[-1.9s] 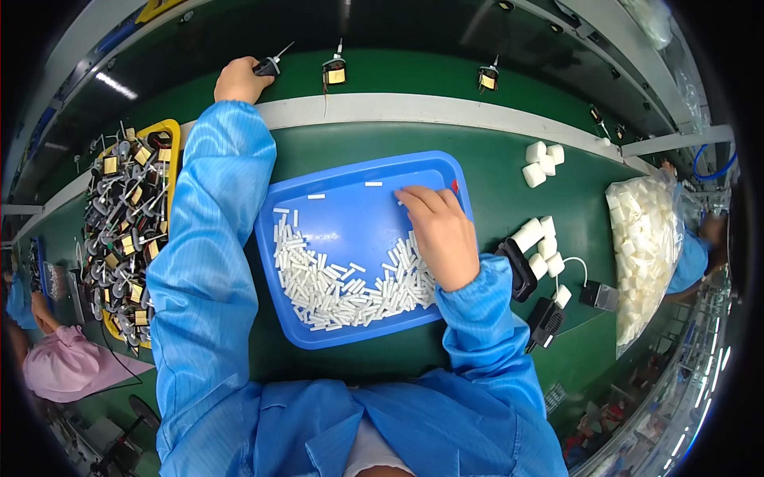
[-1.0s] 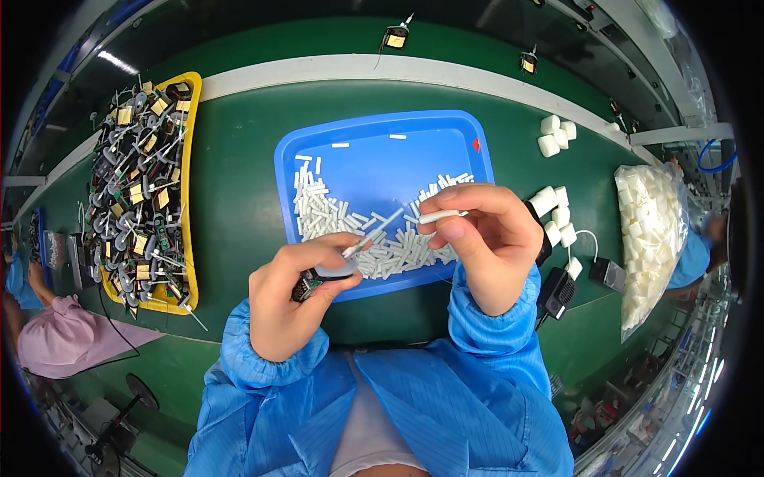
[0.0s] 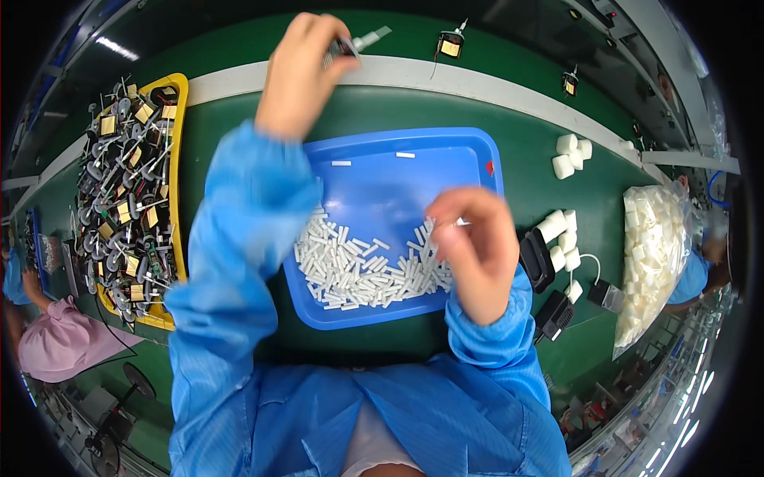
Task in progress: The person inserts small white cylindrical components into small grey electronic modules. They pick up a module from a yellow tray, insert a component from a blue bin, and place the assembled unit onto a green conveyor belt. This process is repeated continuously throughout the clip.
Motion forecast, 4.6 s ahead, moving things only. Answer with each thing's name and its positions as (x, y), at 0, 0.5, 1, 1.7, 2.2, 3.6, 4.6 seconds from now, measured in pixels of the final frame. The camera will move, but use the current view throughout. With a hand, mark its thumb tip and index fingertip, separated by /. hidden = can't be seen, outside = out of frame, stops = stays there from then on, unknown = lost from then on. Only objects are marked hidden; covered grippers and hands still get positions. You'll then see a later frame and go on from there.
grey electronic module: (343, 49) (451, 46) (557, 68) stops
grey electronic module: hidden hidden hidden (182, 169) (326, 267) hidden (443, 32)
grey electronic module: hidden hidden hidden hidden (141, 81) (141, 81) (231, 45)
left hand: (350, 59)/(345, 32) (326, 79)/(328, 44) (132, 183)/(130, 153) (185, 186)/(166, 155) (359, 279)/(343, 248) (385, 255)/(428, 200) (239, 56)/(233, 39)
right hand: (434, 233)/(438, 195) outside outside (430, 221)/(434, 209) (415, 239)/(414, 216) (413, 250)/(424, 241) (417, 173)/(405, 154)

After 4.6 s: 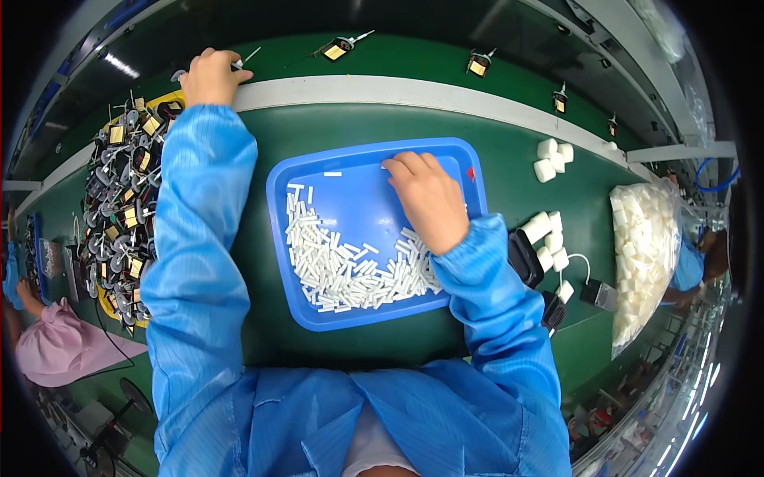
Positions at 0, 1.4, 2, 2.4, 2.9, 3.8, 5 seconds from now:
grey electronic module: (233, 66) (380, 175) (463, 74) stops
grey electronic module: hidden (227, 57) (242, 42) (250, 34) (333, 280) hidden (332, 64)
small white cylinder: (387, 166) (404, 180) hidden hidden hidden hidden hidden
small white cylinder: (333, 174) (333, 174) (333, 174) (356, 189) (404, 221) (386, 250) hidden
left hand: (240, 76)/(234, 59) (373, 197)/(379, 164) (233, 51)/(251, 35) (260, 38)/(260, 22) (358, 286)/(364, 261) (371, 261)/(371, 242) (175, 150)/(178, 122)
right hand: (404, 183)/(392, 166) (402, 194)/(406, 168) (428, 200)/(423, 191) (347, 192)/(329, 174) (410, 225)/(403, 204) (383, 248)/(397, 241) (400, 237)/(395, 230)

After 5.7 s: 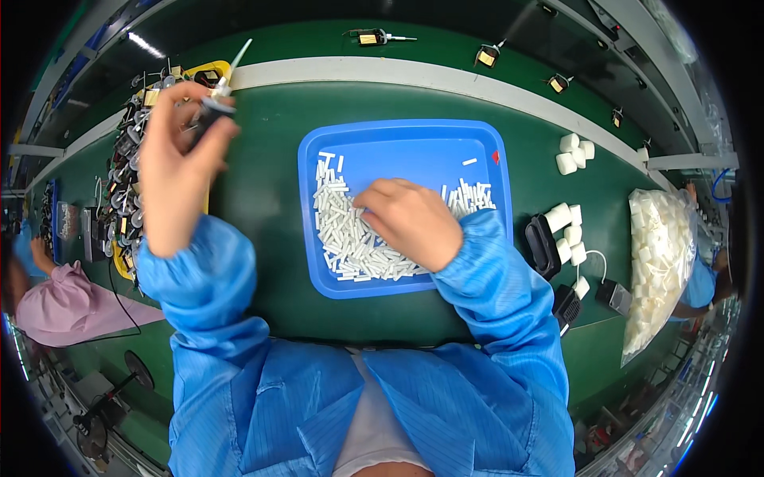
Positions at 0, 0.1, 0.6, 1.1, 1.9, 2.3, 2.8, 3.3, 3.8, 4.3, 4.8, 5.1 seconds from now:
grey electronic module: (212, 112) (260, 161) (305, 200) (344, 207) (356, 218) (362, 221) (364, 112) (366, 51) (358, 34) stops
grey electronic module: hidden hidden hidden hidden hidden hidden hidden hidden hidden (223, 109) (332, 189) (352, 192)
small white cylinder: hidden hidden hidden (431, 175) (439, 206) (435, 212) (403, 219) (389, 52) hidden hidden hidden hidden
left hand: (218, 123)/(200, 87) (280, 163)/(256, 126) (305, 210)/(315, 187) (356, 227)/(358, 207) (364, 237)/(365, 212) (375, 244)/(374, 214) (391, 238)/(393, 206) (380, 65)/(374, 45) (219, 110)/(218, 85) (231, 141)/(219, 104) (352, 229)/(348, 197) (340, 233)/(363, 200)
right hand: (374, 214)/(370, 207) (367, 221)/(363, 210) (379, 215)/(371, 204) (432, 179)/(430, 161) (439, 214)/(442, 196) (436, 220)/(437, 203) (406, 215)/(413, 206) (482, 164)/(472, 143) (446, 190)/(440, 184) (408, 193)/(399, 184) (424, 190)/(420, 166) (433, 181)/(429, 160)

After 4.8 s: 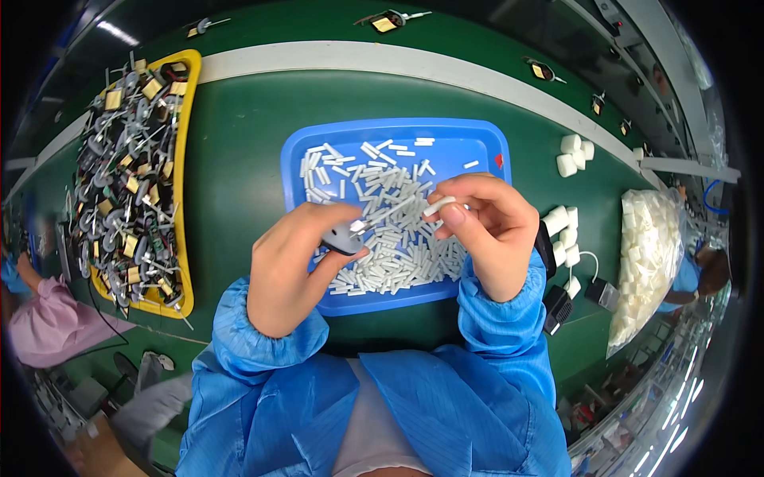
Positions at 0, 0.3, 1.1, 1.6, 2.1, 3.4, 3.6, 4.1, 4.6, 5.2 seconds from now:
grey electronic module: (343, 240) (359, 238) (371, 112) (379, 46) (517, 53) stops
grey electronic module: (201, 26) (201, 26) (201, 26) (201, 26) (273, 9) (376, 236) (378, 228) (389, 219) (427, 198) (325, 24)
small white cylinder: (438, 206) (444, 199) (404, 248) hidden hidden hidden hidden hidden hidden hidden
small white cylinder: hidden hidden hidden hidden hidden (458, 204) (471, 200) (455, 202) (439, 196) hidden
left hand: (350, 249)/(348, 218) (337, 253)/(365, 220) (369, 262)/(389, 228) (360, 67)/(367, 46) (286, 11)/outside (391, 256)/(382, 217) (390, 250)/(381, 215) (401, 246)/(396, 208) (426, 208)/(430, 169) (274, 34)/(265, 14)
right hand: (437, 213)/(434, 185) (449, 205)/(445, 179) (408, 247)/(414, 238) (489, 171)/(496, 136) (448, 186)/(444, 171) (463, 212)/(464, 191) (472, 209)/(473, 189) (459, 207)/(461, 190) (446, 192)/(445, 173) (447, 202)/(443, 194)

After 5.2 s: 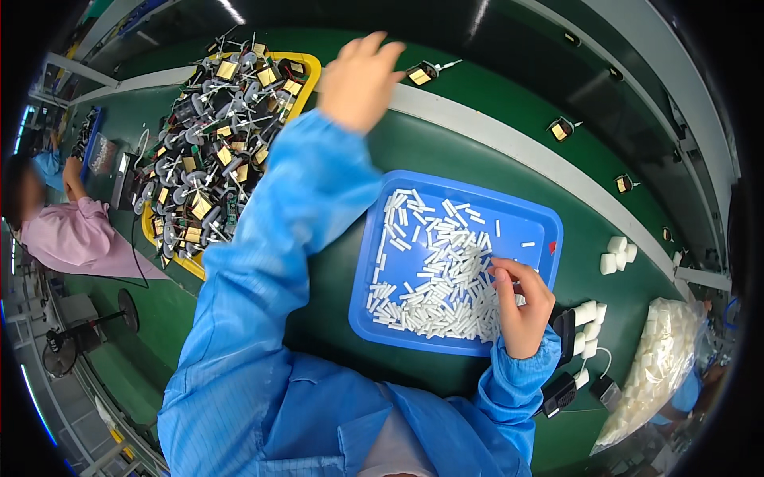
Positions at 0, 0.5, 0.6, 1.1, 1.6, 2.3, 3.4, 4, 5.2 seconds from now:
grey electronic module: hidden hidden hidden (335, 228) (374, 264) (414, 285) (446, 79) (578, 152) (578, 152)
small white cylinder: hidden hidden hidden hidden (465, 256) (483, 279) hidden hidden hidden
left hand: (392, 73)/(389, 51) (245, 161)/(237, 142) (233, 165)/(228, 143) (321, 228)/(317, 203) (379, 281)/(381, 247) (410, 301)/(425, 272) (455, 91)/(446, 79) (334, 36)/(341, 34) (424, 301)/(437, 263)
right hand: (499, 271)/(498, 263) (485, 288)/(483, 278) (483, 291)/(482, 281) (461, 243)/(458, 231) (478, 261)/(473, 242) (491, 283)/(494, 266) (535, 248)/(543, 227) (508, 261)/(507, 252) (462, 296)/(465, 275)

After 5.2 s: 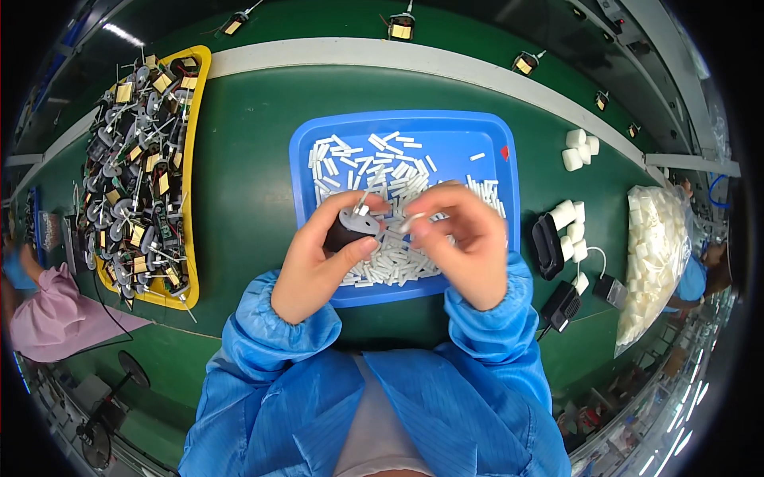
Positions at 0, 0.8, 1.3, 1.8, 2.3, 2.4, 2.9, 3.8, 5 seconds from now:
grey electronic module: (351, 229) (347, 251) (378, 251) (438, 124) (410, 23) stops
grey electronic module: (235, 23) (235, 23) (235, 23) (235, 23) (317, 12) (325, 12) (374, 219) (400, 248) (340, 14)
small white cylinder: (412, 222) (440, 221) (409, 244) hidden hidden hidden hidden hidden hidden
small white cylinder: hidden hidden hidden hidden hidden hidden (437, 186) (429, 235) hidden
left hand: (376, 247)/(377, 203) (366, 269)/(364, 236) (381, 261)/(386, 233) (419, 144)/(431, 115) (349, 3)/outside (333, 13)/(320, 8) (379, 233)/(381, 199) (401, 260)/(403, 230) (208, 80)/(213, 49)
right hand: (413, 228)/(408, 204) (441, 228)/(445, 206) (414, 244)/(419, 233) (488, 183)/(496, 148) (454, 180)/(452, 163) (439, 180)/(434, 156) (443, 193)/(441, 172) (433, 231)/(436, 218) (473, 182)/(466, 173)

